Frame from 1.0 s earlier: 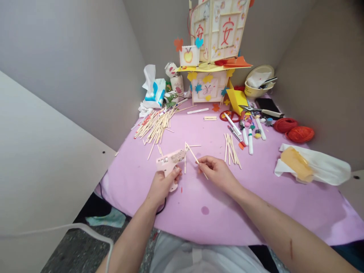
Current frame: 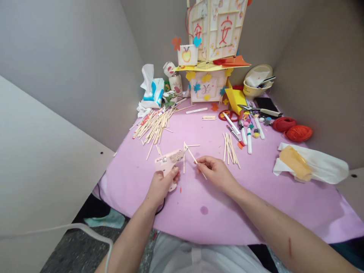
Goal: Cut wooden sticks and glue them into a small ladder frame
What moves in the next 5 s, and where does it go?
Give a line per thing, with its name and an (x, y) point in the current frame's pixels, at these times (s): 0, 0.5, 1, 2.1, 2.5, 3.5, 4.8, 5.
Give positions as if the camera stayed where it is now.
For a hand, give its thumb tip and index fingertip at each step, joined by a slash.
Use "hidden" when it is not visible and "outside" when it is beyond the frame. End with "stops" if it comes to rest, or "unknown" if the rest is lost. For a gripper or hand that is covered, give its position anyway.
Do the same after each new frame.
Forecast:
pink hot glue gun: (168, 163) (168, 163) (169, 163) (128, 157) (131, 159) stops
long wooden stick: (196, 161) (195, 160) (195, 161) (207, 152) (207, 154) (203, 154) stops
left hand: (178, 168)/(179, 176) (178, 168)/(179, 176) (179, 168)/(179, 177) (135, 160)/(129, 163) (140, 161)/(125, 153) (195, 145)/(197, 145) stops
right hand: (198, 165)/(195, 166) (198, 165)/(195, 166) (197, 165)/(194, 166) (210, 156)/(208, 159) (210, 157)/(206, 154) (205, 156)/(201, 152) (204, 157)/(202, 159) (204, 156)/(202, 159)

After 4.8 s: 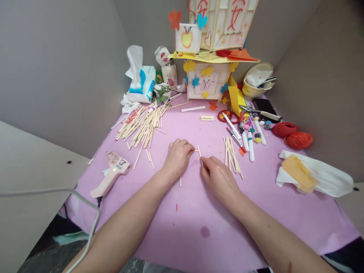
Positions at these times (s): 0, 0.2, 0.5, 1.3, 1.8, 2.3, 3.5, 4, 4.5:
left hand: (193, 151)/(195, 152) (194, 150)/(195, 152) (194, 150)/(195, 152) (176, 152)/(175, 139) (184, 170)/(180, 144) (183, 176)/(181, 144) (184, 176)/(181, 146) (183, 177)/(180, 146) (177, 156)/(178, 150)
right hand: (205, 167)/(202, 168) (205, 166)/(202, 169) (204, 166)/(201, 168) (205, 164)/(204, 154) (204, 164)/(200, 156) (203, 164)/(199, 159) (204, 163)/(199, 159) (203, 163)/(200, 156) (208, 152)/(204, 151)

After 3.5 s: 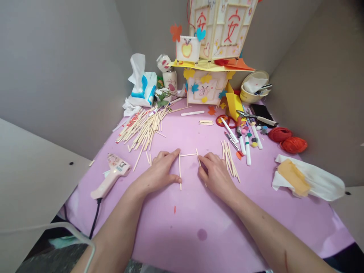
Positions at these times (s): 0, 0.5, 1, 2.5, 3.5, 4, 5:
left hand: (183, 179)/(180, 149) (182, 179)/(179, 149) (176, 159)/(177, 153) (192, 154)/(193, 151) (194, 152)/(197, 153) (194, 152)/(196, 153) (179, 163)/(178, 151)
right hand: (203, 166)/(198, 162) (202, 166)/(199, 159) (207, 156)/(203, 155) (201, 170)/(199, 158) (204, 182)/(198, 162) (204, 182)/(198, 162) (202, 159)/(199, 155)

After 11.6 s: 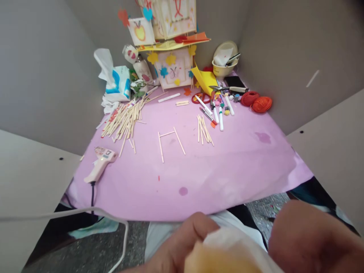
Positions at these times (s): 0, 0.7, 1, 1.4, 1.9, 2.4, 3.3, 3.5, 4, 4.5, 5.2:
yellow cake in white wrapper: hidden (265, 139) (261, 126) (253, 127) stops
short wooden stick: hidden hidden hidden hidden (177, 104) (170, 120) (167, 155) (167, 155) (166, 155) (169, 152) (170, 152)

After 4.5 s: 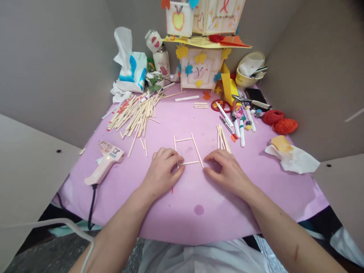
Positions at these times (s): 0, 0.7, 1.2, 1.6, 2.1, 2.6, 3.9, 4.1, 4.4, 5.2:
left hand: (183, 166)/(185, 163) (183, 163)/(185, 164) (183, 162)/(184, 163) (176, 172)/(174, 157) (178, 172)/(176, 156) stops
right hand: (208, 168)/(206, 162) (203, 169)/(203, 164) (203, 169)/(202, 164) (203, 170)/(202, 162) (202, 169)/(201, 162) (203, 169)/(200, 160) (192, 162)/(190, 163) (189, 161)/(187, 163) stops

